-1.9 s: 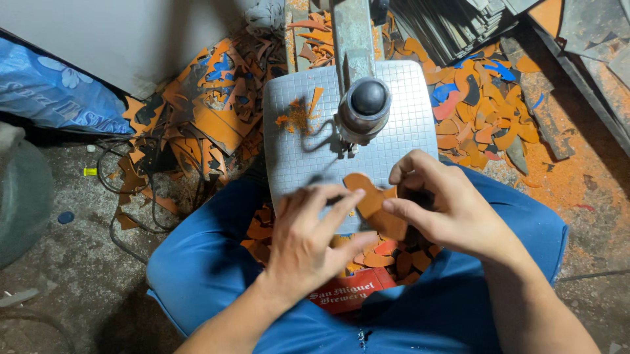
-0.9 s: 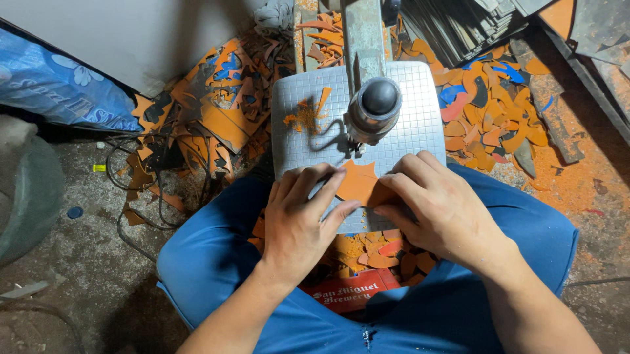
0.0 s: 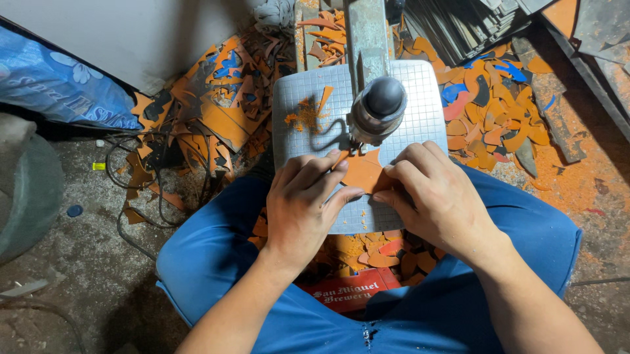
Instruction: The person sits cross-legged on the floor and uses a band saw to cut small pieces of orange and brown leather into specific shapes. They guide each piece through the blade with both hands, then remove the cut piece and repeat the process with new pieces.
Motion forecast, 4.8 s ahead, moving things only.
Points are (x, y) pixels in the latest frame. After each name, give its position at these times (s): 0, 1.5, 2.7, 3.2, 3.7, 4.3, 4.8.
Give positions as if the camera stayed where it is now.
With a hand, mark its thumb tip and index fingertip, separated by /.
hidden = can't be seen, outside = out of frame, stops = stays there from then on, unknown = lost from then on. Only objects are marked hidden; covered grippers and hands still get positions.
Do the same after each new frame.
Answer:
orange leather piece with notched edge: (363, 173) (359, 168) (359, 166) (359, 165) (358, 164) stops
left hand: (359, 192)/(343, 165) (352, 185)/(340, 153) (349, 179)/(340, 144) (346, 176)/(338, 142) (345, 173)/(338, 141) (342, 172)/(333, 139) (341, 164)/(336, 132)
right hand: (381, 200)/(390, 179) (368, 193)/(386, 178) (361, 188)/(384, 176) (358, 187)/(382, 176) (357, 185)/(382, 176) (353, 183)/(380, 175) (353, 179)/(378, 174)

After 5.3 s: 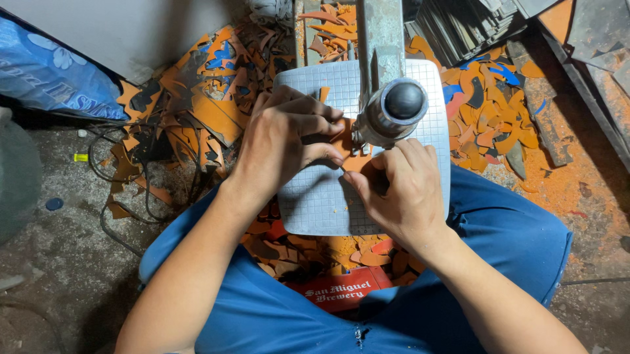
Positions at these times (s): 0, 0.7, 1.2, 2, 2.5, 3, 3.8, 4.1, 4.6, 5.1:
orange leather piece with notched edge: (353, 158) (352, 159) (351, 156) (350, 150) (350, 147) (347, 139) (350, 133) (352, 126) stops
left hand: (341, 161)/(337, 126) (339, 159)/(335, 123) (337, 151)/(336, 118) (339, 145)/(332, 116) (339, 140)/(333, 113) (340, 134)/(339, 108) (341, 131)/(342, 106) (352, 166)/(348, 125) (359, 175)/(348, 124) (357, 174)/(348, 121)
right hand: (349, 177)/(376, 173) (356, 192)/(383, 150) (347, 191)/(369, 136) (346, 186)/(373, 136) (345, 183)/(376, 137) (340, 179)/(374, 135) (339, 174)/(376, 124) (344, 173)/(375, 127) (373, 176)/(387, 149) (397, 168)/(400, 162)

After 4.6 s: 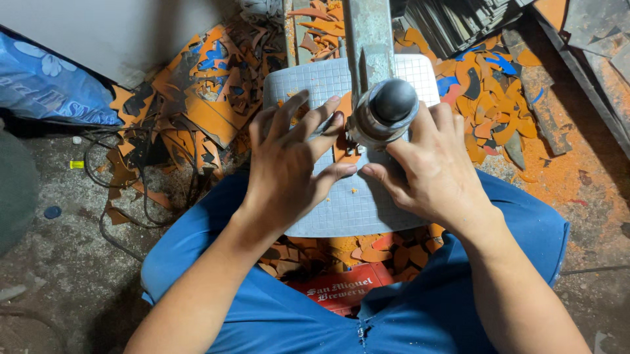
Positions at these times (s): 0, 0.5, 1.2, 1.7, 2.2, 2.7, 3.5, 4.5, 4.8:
orange leather piece with notched edge: (344, 128) (342, 126) (342, 122) (342, 120) (344, 119) (403, 75) hidden hidden hidden
left hand: (351, 173)/(338, 122) (349, 172)/(338, 118) (344, 169)/(340, 122) (340, 167)/(337, 126) (340, 164)/(344, 126) (311, 107)/(311, 74) (351, 258)/(341, 248) (357, 264)/(353, 261) (366, 231)/(364, 219)
right hand: (365, 173)/(378, 146) (389, 165)/(392, 159) (395, 166)/(394, 156) (395, 165)/(392, 153) (388, 161)/(390, 148) (414, 138)/(419, 107) (514, 110)/(503, 90) (468, 115)/(460, 111) (431, 150)/(416, 146)

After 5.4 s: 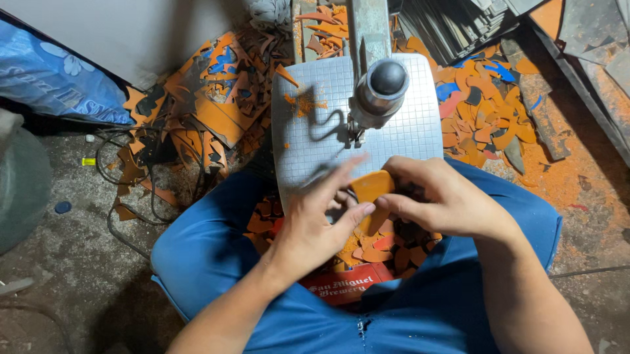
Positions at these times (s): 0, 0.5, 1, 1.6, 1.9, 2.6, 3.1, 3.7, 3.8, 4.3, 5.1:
curved orange leather piece: (372, 197) (379, 179) (370, 173) (367, 168) (366, 167) (365, 166) (364, 166) (362, 166) stops
left hand: (372, 207)/(365, 161) (352, 193)/(354, 179) (352, 184)/(342, 156) (361, 187)/(343, 149) (360, 186)/(343, 149) (360, 184)/(345, 144) (353, 184)/(344, 146) (352, 183)/(343, 143) (351, 183)/(343, 142) (349, 178)/(342, 137) (344, 173)/(341, 132)
right hand: (383, 204)/(381, 191) (408, 182)/(418, 160) (386, 201)/(387, 164) (382, 195)/(384, 159) (380, 195)/(384, 161) (377, 193)/(386, 160) (372, 191)/(385, 164) (367, 190)/(385, 162) (366, 190)/(385, 162) (364, 190)/(384, 163) (356, 189)/(379, 165)

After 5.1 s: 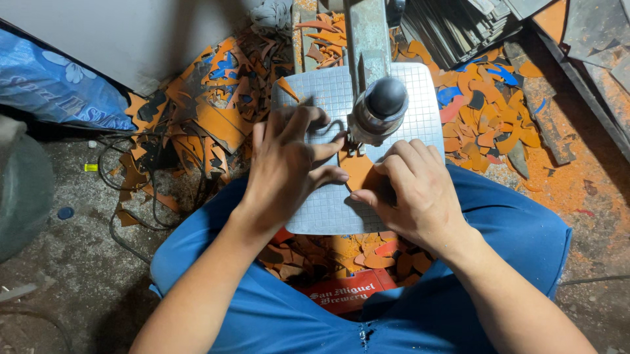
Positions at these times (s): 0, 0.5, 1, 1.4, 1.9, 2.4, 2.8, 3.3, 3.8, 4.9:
curved orange leather piece: (358, 171) (357, 170) (355, 167) (353, 166) (352, 165) (352, 165) (349, 166) (348, 163) (347, 160) (343, 152)
left hand: (344, 181)/(341, 140) (341, 178)/(340, 138) (341, 174)/(340, 135) (339, 171)/(341, 129) (337, 166)/(343, 125) (341, 166)/(342, 139) (349, 186)/(340, 151) (349, 186)/(342, 151) (347, 181)/(341, 145) (340, 175)/(340, 138)
right hand: (356, 197)/(379, 173) (350, 195)/(377, 175) (347, 191)/(374, 175) (345, 189)/(375, 172) (339, 187)/(371, 172) (338, 188)/(370, 172) (360, 185)/(375, 153) (359, 181)/(373, 143) (358, 177)/(377, 143) (361, 173)/(375, 142)

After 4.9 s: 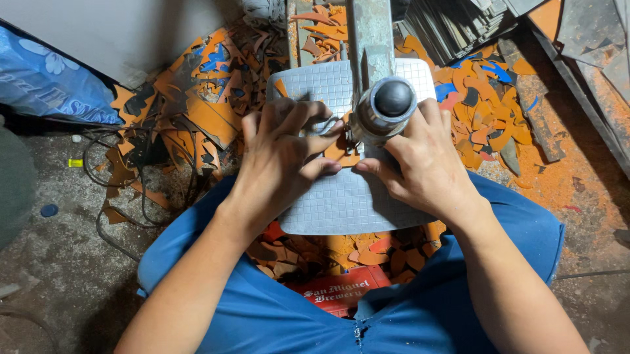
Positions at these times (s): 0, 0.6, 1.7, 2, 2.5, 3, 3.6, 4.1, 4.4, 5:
curved orange leather piece: (342, 149) (339, 146) (339, 141) (338, 137) (337, 133) (338, 130) (343, 115) (347, 96) (453, 62) hidden
left hand: (338, 173)/(339, 135) (337, 169)/(340, 127) (335, 162)/(337, 125) (335, 163)/(331, 133) (337, 157)/(330, 135) (335, 153)/(331, 132) (334, 129)/(346, 104) (269, 103)/(274, 74) (256, 112)/(254, 75) (357, 281)/(350, 267)
right hand: (359, 171)/(374, 139) (391, 152)/(387, 146) (402, 153)/(381, 137) (403, 154)/(381, 137) (404, 154)/(388, 140) (403, 154)/(392, 143) (399, 142)/(400, 130) (385, 144)/(385, 116) (465, 116)/(479, 79) (532, 103)/(528, 83)

